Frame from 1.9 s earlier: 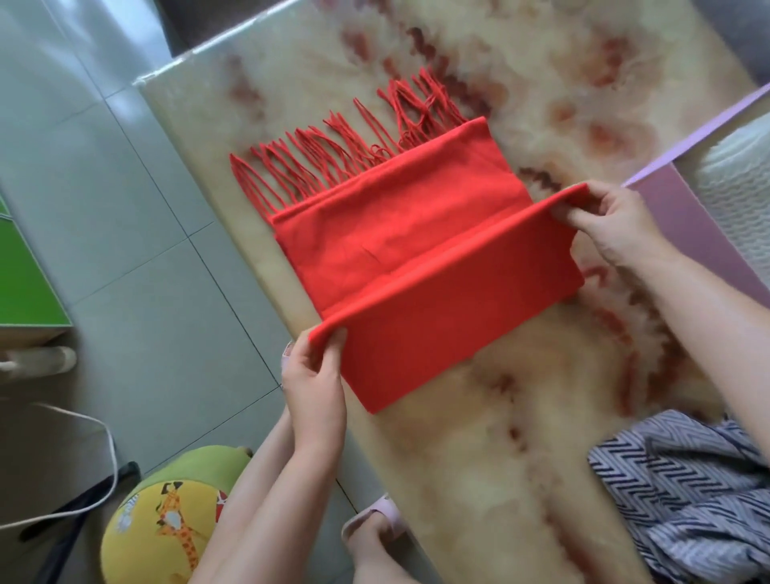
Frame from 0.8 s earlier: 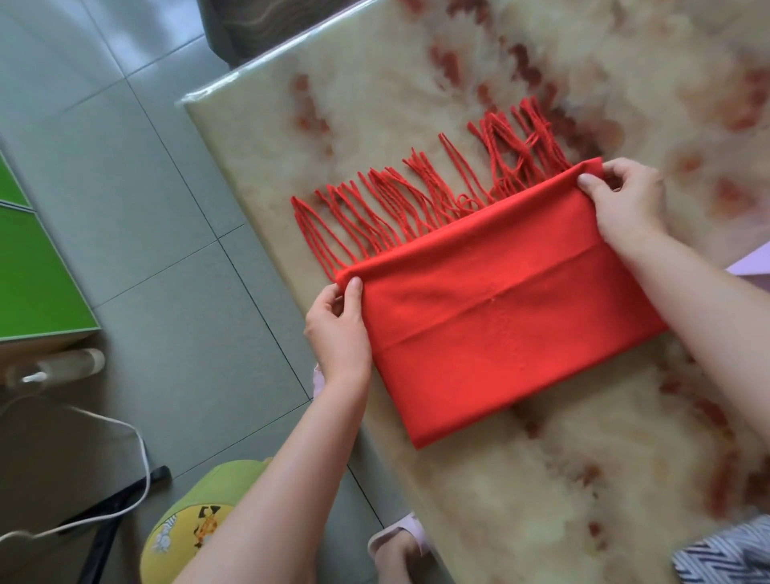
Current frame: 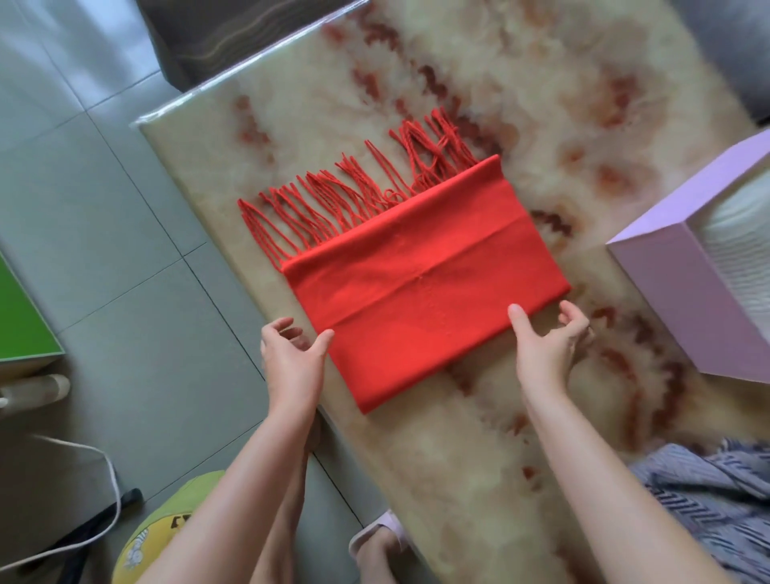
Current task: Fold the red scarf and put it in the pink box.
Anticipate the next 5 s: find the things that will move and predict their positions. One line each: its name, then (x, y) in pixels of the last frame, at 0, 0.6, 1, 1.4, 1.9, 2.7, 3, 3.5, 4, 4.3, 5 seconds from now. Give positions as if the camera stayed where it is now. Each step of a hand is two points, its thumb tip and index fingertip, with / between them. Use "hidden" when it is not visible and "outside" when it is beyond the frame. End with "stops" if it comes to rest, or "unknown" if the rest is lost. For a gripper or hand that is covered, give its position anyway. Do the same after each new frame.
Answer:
red fringed scarf: (421, 277) (425, 275) (427, 273) (456, 258) (480, 241) (501, 242) (485, 242) (485, 244) (483, 276) (526, 292) outside
left hand: (330, 326)/(292, 318) (332, 274)/(309, 261) (333, 260)/(322, 220) (384, 211)/(415, 190) (530, 165)/(499, 170) (457, 261)/(488, 250) (449, 148)/(456, 111) (454, 193)/(455, 152) (443, 226)/(480, 217) (514, 245)/(534, 220) outside
right hand: (506, 309)/(554, 309) (370, 370)/(402, 388) (367, 394)/(404, 366) (425, 370)/(444, 355) (556, 291)/(549, 309) (498, 303)/(542, 312) (508, 314)/(539, 308) (509, 320)/(540, 280) (521, 348)/(558, 301) (565, 369)/(607, 315) outside

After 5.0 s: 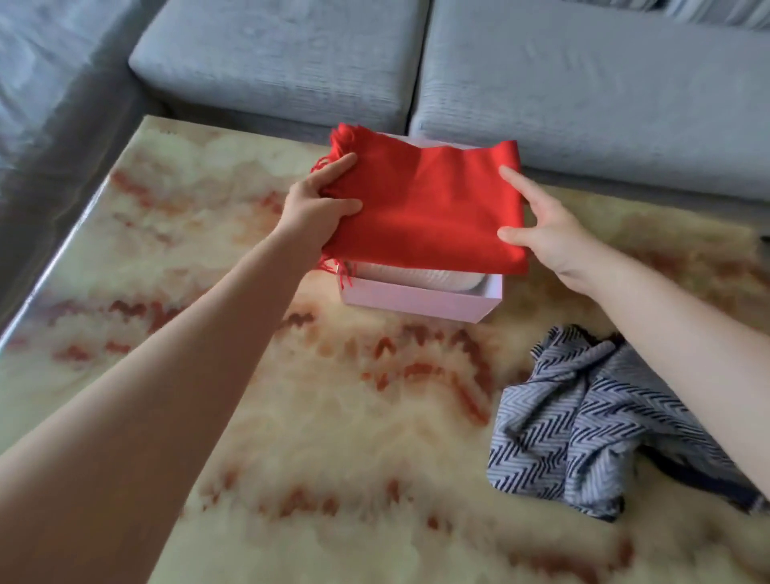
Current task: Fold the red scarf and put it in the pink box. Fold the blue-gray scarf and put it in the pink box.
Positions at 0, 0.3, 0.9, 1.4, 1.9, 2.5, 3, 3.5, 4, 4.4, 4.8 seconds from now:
red fringed scarf: (423, 205) (439, 161) (428, 168) (430, 167) (432, 169) (425, 169) stops
blue-gray herringbone scarf: (608, 421) (608, 421) (608, 421) (608, 421) (608, 421) (608, 421) (625, 414) (605, 441) (601, 432) (596, 439) (598, 433)
left hand: (363, 214)/(354, 155) (384, 163)/(378, 112) (383, 166)/(370, 137) (388, 164)/(368, 130) (389, 176)/(378, 151) (425, 382)/(439, 361) (454, 464)/(460, 454) (423, 494)/(432, 506) (420, 513)/(419, 543) (449, 494)/(454, 483) (472, 474)/(482, 455)
right hand: (499, 241)/(498, 170) (506, 192)/(514, 123) (492, 188)/(497, 154) (468, 186)/(489, 167) (468, 201)/(494, 175) (495, 435)/(507, 397) (494, 489)/(499, 488) outside (491, 493)/(485, 478) (524, 563)/(512, 550) (505, 453)/(534, 434)

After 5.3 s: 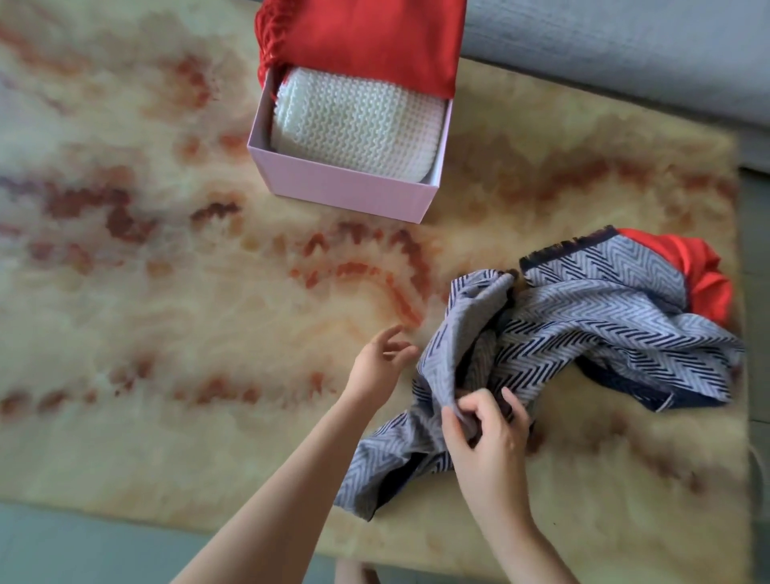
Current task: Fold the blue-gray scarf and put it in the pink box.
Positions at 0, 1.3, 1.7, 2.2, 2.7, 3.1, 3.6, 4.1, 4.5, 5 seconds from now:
blue-gray herringbone scarf: (529, 349) (498, 368) (381, 382) (346, 393) (147, 414) outside outside outside outside outside
left hand: (416, 346)/(408, 329) (314, 326)/(305, 307) (97, 372)/(62, 354) (133, 377)/(116, 366) (46, 376)/(54, 372) outside outside outside outside outside
right hand: (449, 407)/(458, 419) (368, 363)/(378, 364) (210, 368)/(221, 365) (217, 346)/(238, 324) (123, 300)/(122, 296) outside outside/(33, 233) outside outside outside

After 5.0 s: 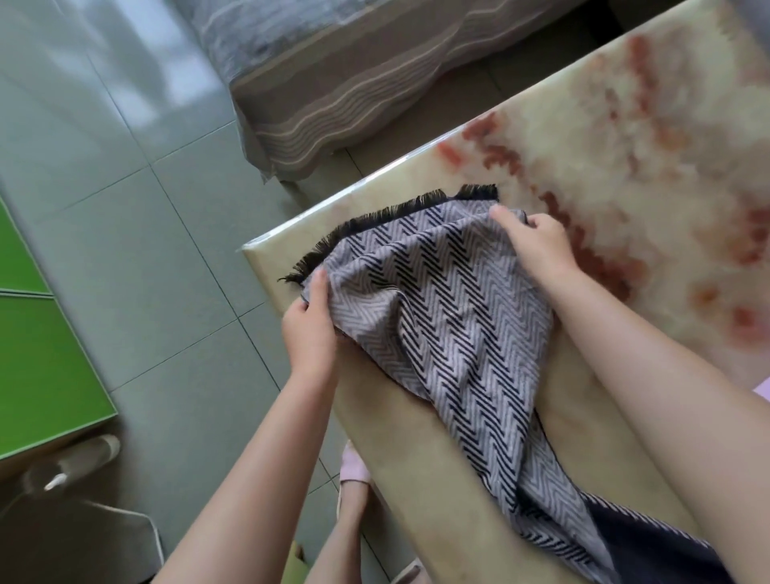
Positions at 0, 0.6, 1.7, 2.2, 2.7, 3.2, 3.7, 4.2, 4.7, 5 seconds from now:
blue-gray herringbone scarf: (481, 391) (487, 357) (512, 411) (542, 446) (558, 489) (569, 516) (587, 531) (619, 565) (644, 577) outside
left hand: (323, 270)/(341, 292) (308, 252)/(305, 262) (397, 404)/(398, 407) (413, 443)/(417, 456) (476, 518)/(481, 533) outside outside outside outside outside
right hand: (489, 214)/(504, 235) (474, 189)/(505, 160) (589, 329)/(598, 328) (666, 400)/(671, 404) (673, 488)/(674, 492) (695, 553)/(700, 545) outside outside outside outside

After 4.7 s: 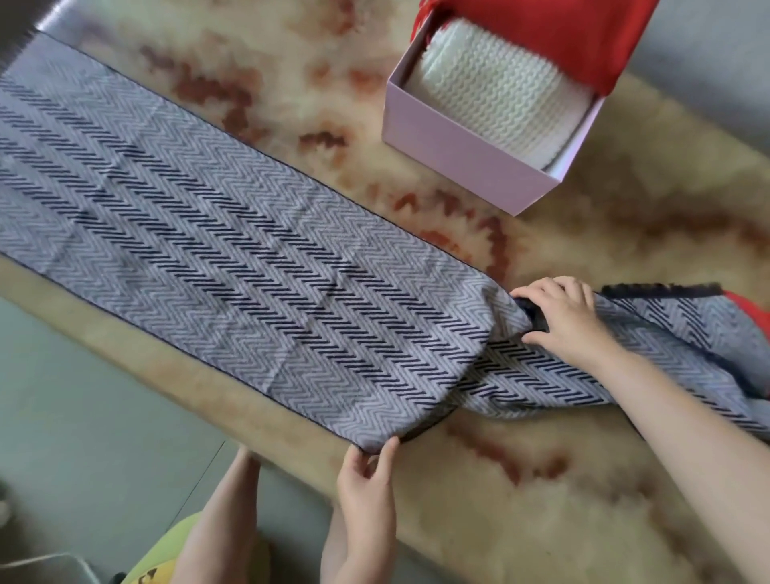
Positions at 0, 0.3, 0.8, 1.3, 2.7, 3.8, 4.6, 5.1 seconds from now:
blue-gray herringbone scarf: (361, 313) (370, 319) (378, 326) (384, 324) (422, 350) (492, 395) (563, 464) (529, 437)
left hand: (392, 438)/(390, 434) (387, 423)/(379, 419) (448, 435)/(424, 429) (403, 447)/(408, 440) (464, 431)/(468, 434) (596, 410)/(608, 384) (740, 441)/(730, 424) (638, 386)/(635, 382)
right hand: (520, 338)/(513, 294) (525, 317)/(533, 313) (511, 328)/(514, 298) (546, 274)/(545, 283) (573, 423)/(603, 407) (676, 512)/(683, 522) (670, 515)/(675, 502) (687, 466)/(699, 463)

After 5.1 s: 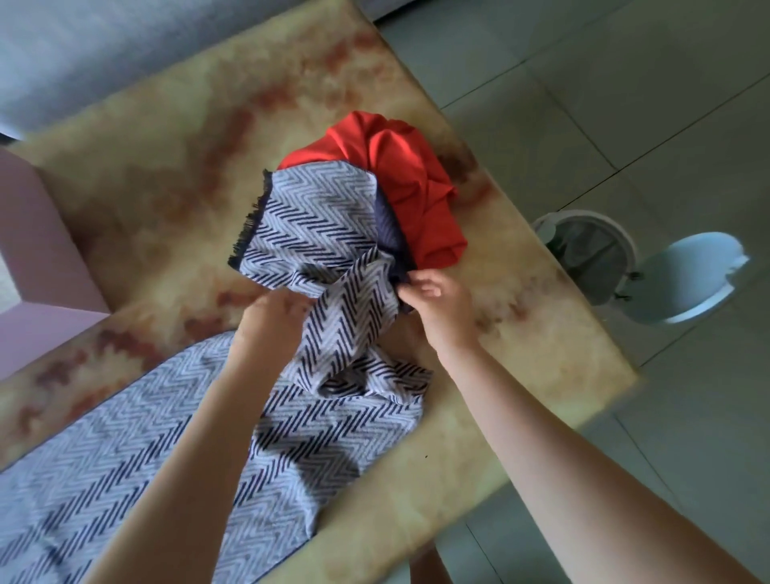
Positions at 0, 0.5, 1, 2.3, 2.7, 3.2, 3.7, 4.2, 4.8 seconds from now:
blue-gray herringbone scarf: (301, 427) (336, 422) (282, 420) (382, 385) (374, 391) (371, 395) (378, 393) (366, 386) (343, 383)
left hand: (294, 306)/(305, 296) (378, 247)/(368, 232) (486, 311)/(495, 301) (459, 232)/(446, 228) (468, 276)/(451, 275) (435, 285)/(437, 276) (439, 227)/(444, 232) (419, 184)/(414, 177) (397, 220)/(413, 212)
right hand: (401, 290)/(401, 280) (426, 310)/(419, 298) (549, 288)/(544, 277) (574, 322)/(581, 324) (510, 293)/(499, 306) (543, 336)/(553, 321) (496, 317)/(502, 320) (451, 348)/(455, 339) (408, 363)/(416, 373)

